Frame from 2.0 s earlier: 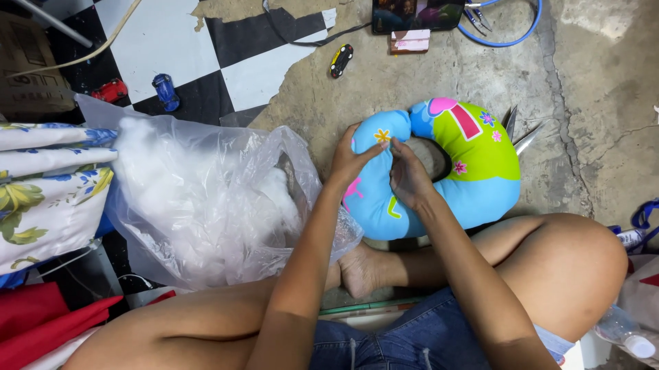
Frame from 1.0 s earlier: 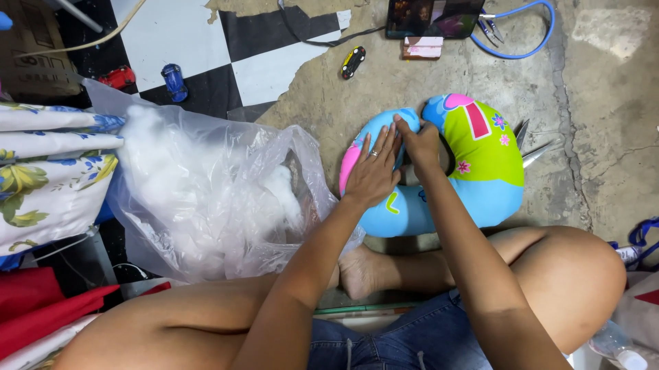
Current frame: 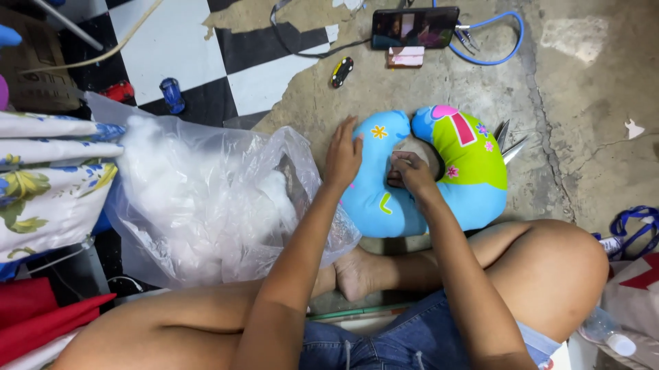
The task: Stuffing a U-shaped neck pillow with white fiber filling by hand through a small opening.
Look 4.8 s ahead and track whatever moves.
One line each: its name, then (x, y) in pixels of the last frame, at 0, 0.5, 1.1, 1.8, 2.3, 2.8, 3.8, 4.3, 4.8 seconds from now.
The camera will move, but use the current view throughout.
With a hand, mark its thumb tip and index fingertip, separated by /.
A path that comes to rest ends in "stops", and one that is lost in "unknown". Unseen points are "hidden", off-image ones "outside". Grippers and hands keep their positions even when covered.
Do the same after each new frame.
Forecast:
blue and green U-shaped neck pillow: (443, 203) (435, 205) (423, 209) (420, 207) (420, 207) (420, 207) (421, 206) (416, 207) (429, 206)
clear plastic bag of white fiber filling: (218, 203) (218, 203) (218, 203) (232, 205) (232, 204) (232, 199) (221, 200) stops
tuft of white fiber filling: hidden hidden hidden hidden (304, 210) (319, 200) (402, 162) (392, 162) (390, 159)
left hand: (359, 136)/(357, 117) (393, 163)/(395, 134) (397, 163)/(384, 133) (335, 283)/(316, 282) (307, 228)/(302, 180) (287, 203)/(291, 189) (380, 163)/(379, 163) (381, 163)/(382, 163) (385, 164)/(384, 166)
right hand: (393, 159)/(394, 154) (412, 137)/(405, 136) (290, 205)/(285, 199) (301, 212)/(303, 190) (305, 215)/(306, 201) (338, 207)/(327, 197) (414, 166)/(417, 156) (397, 169)/(396, 162) (385, 162)/(397, 158)

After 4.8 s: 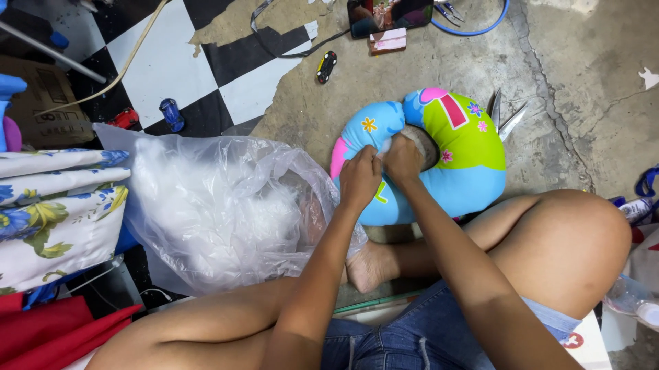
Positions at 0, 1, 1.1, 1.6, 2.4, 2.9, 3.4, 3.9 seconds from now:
blue and green U-shaped neck pillow: (428, 193) (428, 195) (425, 194) (429, 195) (411, 200) (431, 191) (424, 190) (418, 192)
left hand: (376, 157)/(376, 159) (357, 159)/(345, 136) (361, 158)/(349, 134) (372, 170)/(371, 147) (350, 141)/(337, 118) (363, 153)/(363, 127) (376, 160)/(364, 126) (375, 162)/(370, 140)
right hand: (380, 154)/(392, 148) (368, 145)/(381, 146) (363, 146)/(384, 141) (374, 139)/(381, 143) (374, 132)/(367, 139) (376, 141)/(379, 136) (384, 123)/(382, 120) (374, 119)/(380, 113)

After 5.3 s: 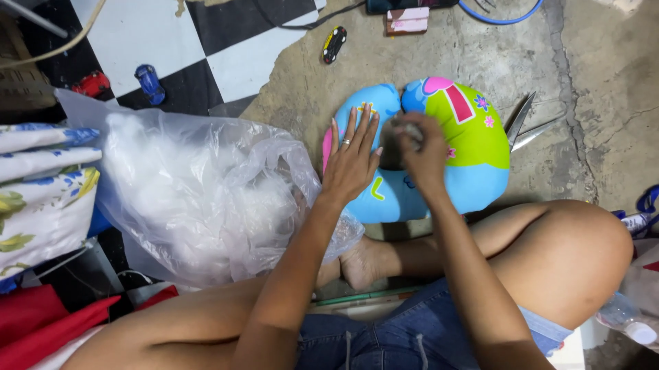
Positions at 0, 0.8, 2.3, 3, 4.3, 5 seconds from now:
blue and green U-shaped neck pillow: (414, 195) (405, 185) (383, 174) (355, 137) (372, 88) (370, 84)
left hand: (378, 146)/(378, 114) (328, 136)/(302, 126) (329, 139)/(308, 127) (360, 150)/(318, 125) (358, 148)/(339, 125) (356, 157)/(334, 129)
right hand: (401, 126)/(406, 115) (481, 135)/(500, 116) (323, 134)/(334, 125) (415, 114)/(406, 121) (411, 122)/(422, 87) (417, 149)/(447, 116)

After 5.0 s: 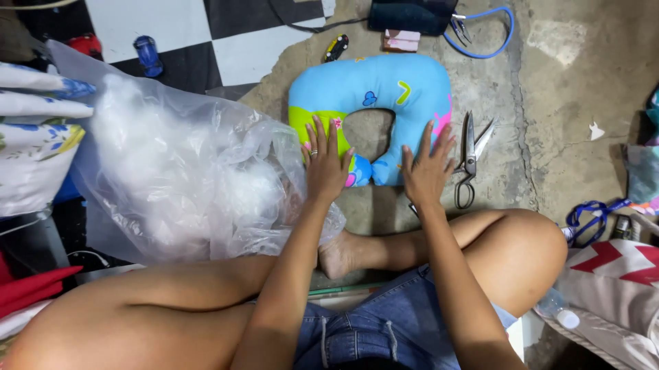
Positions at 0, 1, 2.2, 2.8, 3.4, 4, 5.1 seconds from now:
left hand: (349, 148)/(332, 120) (410, 129)/(402, 133) (396, 126)/(392, 133) (411, 130)/(397, 132) (421, 168)/(419, 160) (425, 145)/(417, 140) (415, 123)/(410, 133)
right hand: (403, 148)/(431, 121) (437, 142)/(451, 135) (454, 148)/(423, 151) (445, 127)/(433, 139) (433, 138)/(415, 144) (438, 130)/(437, 140) (444, 131)/(459, 126)

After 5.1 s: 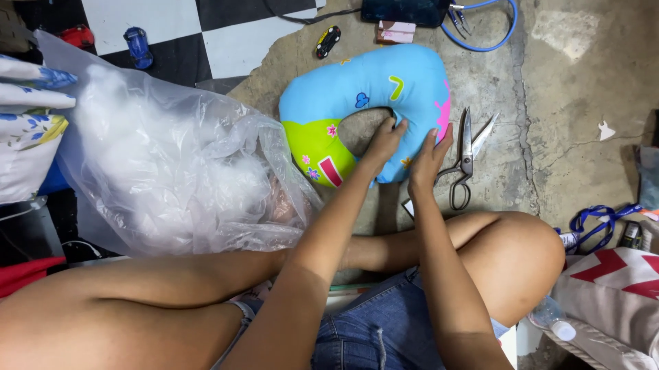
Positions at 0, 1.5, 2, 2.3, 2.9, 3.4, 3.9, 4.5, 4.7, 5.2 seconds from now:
clear plastic bag of white fiber filling: (180, 166) (180, 166) (180, 166) (180, 166) (180, 166) (180, 170) (172, 166) (182, 166) (175, 166) (165, 163)
left hand: (405, 119)/(402, 130) (420, 96)/(411, 107) (403, 105)/(396, 125) (376, 136)/(381, 127) (44, 196)/(51, 160) (205, 237)/(182, 185) (112, 217)/(85, 186) (138, 225)/(87, 178) (207, 216)/(224, 188) (235, 193)/(234, 185)
right hand: (435, 128)/(453, 122) (418, 124)/(435, 104) (398, 111)/(412, 85) (391, 113)/(407, 85) (269, 186)/(259, 173) (209, 207)/(199, 193) (218, 202)/(220, 191) (237, 212)/(236, 189) (240, 206)/(241, 193) (260, 197)/(253, 189)

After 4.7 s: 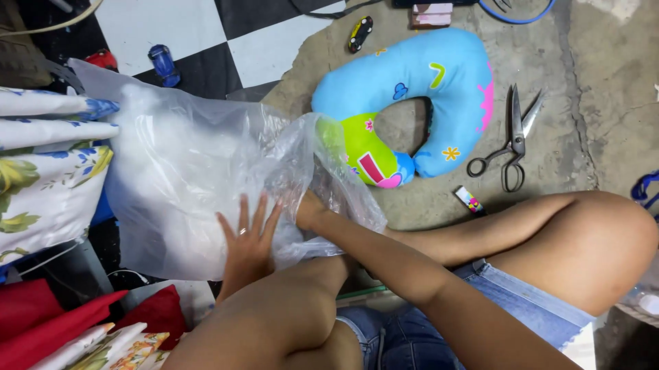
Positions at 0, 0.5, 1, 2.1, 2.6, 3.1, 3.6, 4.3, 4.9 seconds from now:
tuft of white fiber filling: hidden (296, 206) (417, 149) (429, 113) (434, 117) (427, 116) hidden hidden hidden
left hand: (264, 234)/(281, 203) (281, 206)/(279, 198) (247, 233)/(254, 195) (426, 122)/(426, 108) (425, 126)/(428, 128) (419, 124)/(414, 109) (477, 86)/(465, 106) (486, 82)/(463, 109) (455, 126)/(434, 110)
right hand: (285, 218)/(284, 205) (311, 207)/(302, 200) (427, 159)/(430, 135) (479, 106)/(498, 88) (468, 113)/(484, 95) (450, 113)/(489, 95) (480, 109)/(490, 94) (449, 112)/(468, 83) (504, 92)/(511, 77)

